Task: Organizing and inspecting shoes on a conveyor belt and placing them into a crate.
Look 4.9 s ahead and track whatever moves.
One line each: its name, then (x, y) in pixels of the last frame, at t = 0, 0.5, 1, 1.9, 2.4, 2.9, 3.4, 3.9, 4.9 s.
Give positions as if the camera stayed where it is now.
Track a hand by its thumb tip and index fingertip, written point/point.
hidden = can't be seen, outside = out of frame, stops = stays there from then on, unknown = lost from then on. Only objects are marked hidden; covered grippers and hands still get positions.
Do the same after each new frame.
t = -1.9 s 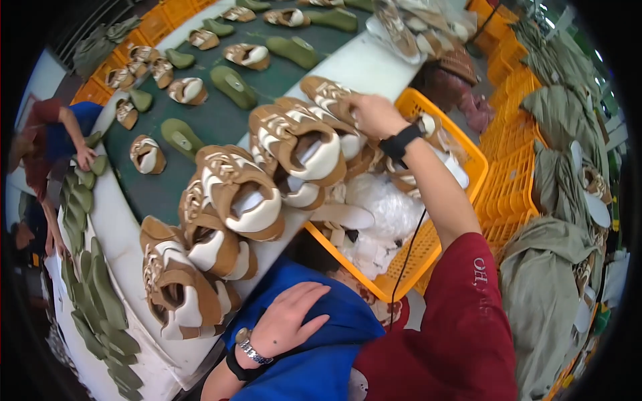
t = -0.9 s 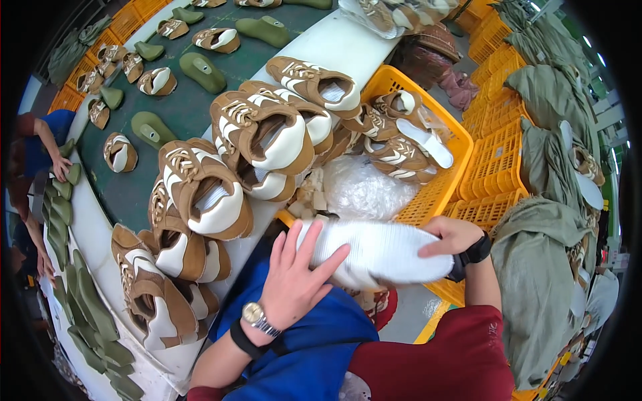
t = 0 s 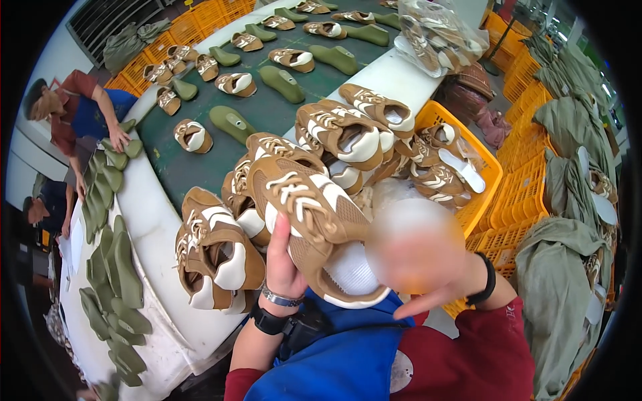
brown and white sneaker upper: (316, 229) (319, 210) (349, 109) (343, 131) stops
brown and white sneaker upper: (461, 170) (461, 170) (461, 170) (459, 171) (444, 181) (339, 294) (214, 255) (149, 182) (134, 165)
left hand: (275, 214)/(309, 198) (286, 200)/(298, 183) (351, 259)/(354, 240) (336, 270)/(334, 258) (355, 274)/(356, 255) (266, 302)/(250, 283) (121, 291)/(130, 288) (146, 311)/(143, 299) (232, 337)/(238, 316)
right hand: (395, 301)/(381, 275) (404, 285)/(403, 269) (384, 116)/(384, 100) (466, 194)/(480, 179) (463, 189)/(458, 189) (405, 258)/(378, 256) (262, 221)/(246, 206) (135, 191)/(139, 179) (454, 69)/(441, 65)

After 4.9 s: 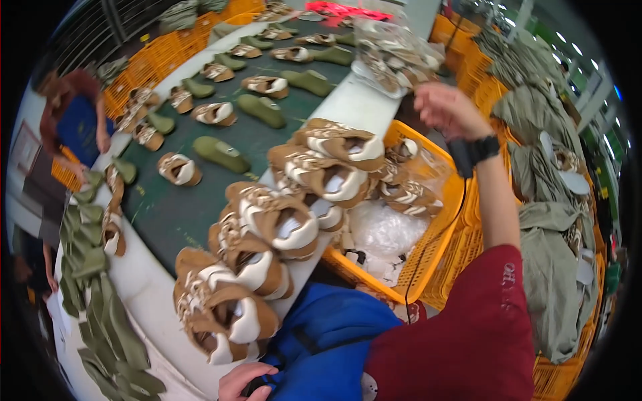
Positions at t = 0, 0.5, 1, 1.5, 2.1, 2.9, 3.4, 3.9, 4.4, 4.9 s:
brown and white sneaker upper: hidden hidden hidden hidden (392, 243) (129, 256) stops
brown and white sneaker upper: (411, 195) (411, 195) (411, 195) (401, 202) hidden hidden (383, 230) stops
brown and white sneaker upper: (402, 151) (402, 151) (402, 151) (402, 151) (402, 151) (405, 152) (407, 152) (412, 163) (380, 258) (361, 256)
brown and white sneaker upper: (387, 170) (387, 170) (387, 170) (387, 170) (387, 170) (387, 170) (387, 170) (387, 170) (387, 170) (387, 209)
left hand: (267, 389)/(269, 370) (315, 347)/(316, 331) (321, 342)/(318, 330) (355, 327)/(352, 315) (378, 315)/(365, 283) (148, 290)/(142, 281) (144, 296)/(135, 291) unknown
right hand: (427, 103)/(414, 99) (429, 208)/(426, 212) (424, 218)/(431, 217) (406, 239)/(415, 241) (403, 301)/(375, 290) (401, 235)/(402, 240) (415, 169)/(413, 165) (425, 178)/(426, 176) (389, 232)/(387, 232) (396, 248)/(390, 237)

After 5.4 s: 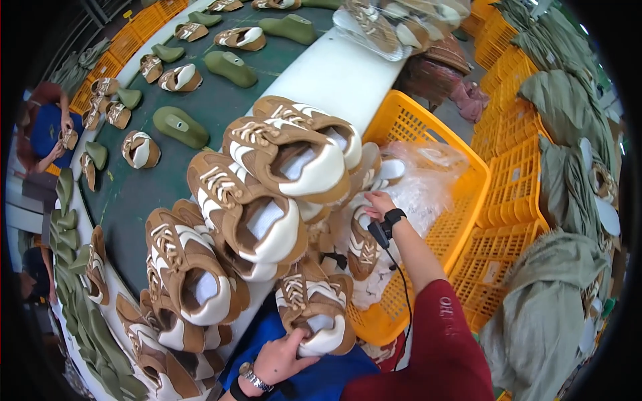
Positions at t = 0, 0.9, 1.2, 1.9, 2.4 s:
brown and white sneaker upper: (306, 313) (296, 313) (296, 320) (340, 361) (65, 356)
brown and white sneaker upper: (332, 304) (319, 293) (310, 288) (373, 386) hidden
brown and white sneaker upper: (362, 172) (344, 271) (331, 263) (395, 313) hidden
brown and white sneaker upper: (387, 172) (375, 174) (385, 162) (442, 197) hidden
left hand: (320, 358)/(308, 337) (309, 367)/(297, 340) (310, 366)/(296, 342) outside/(333, 381) (109, 392)/(89, 379)
right hand: (364, 194)/(365, 194) (394, 186)/(399, 171) (392, 182)/(398, 166) (482, 203)/(463, 198) (62, 329)/(46, 283)

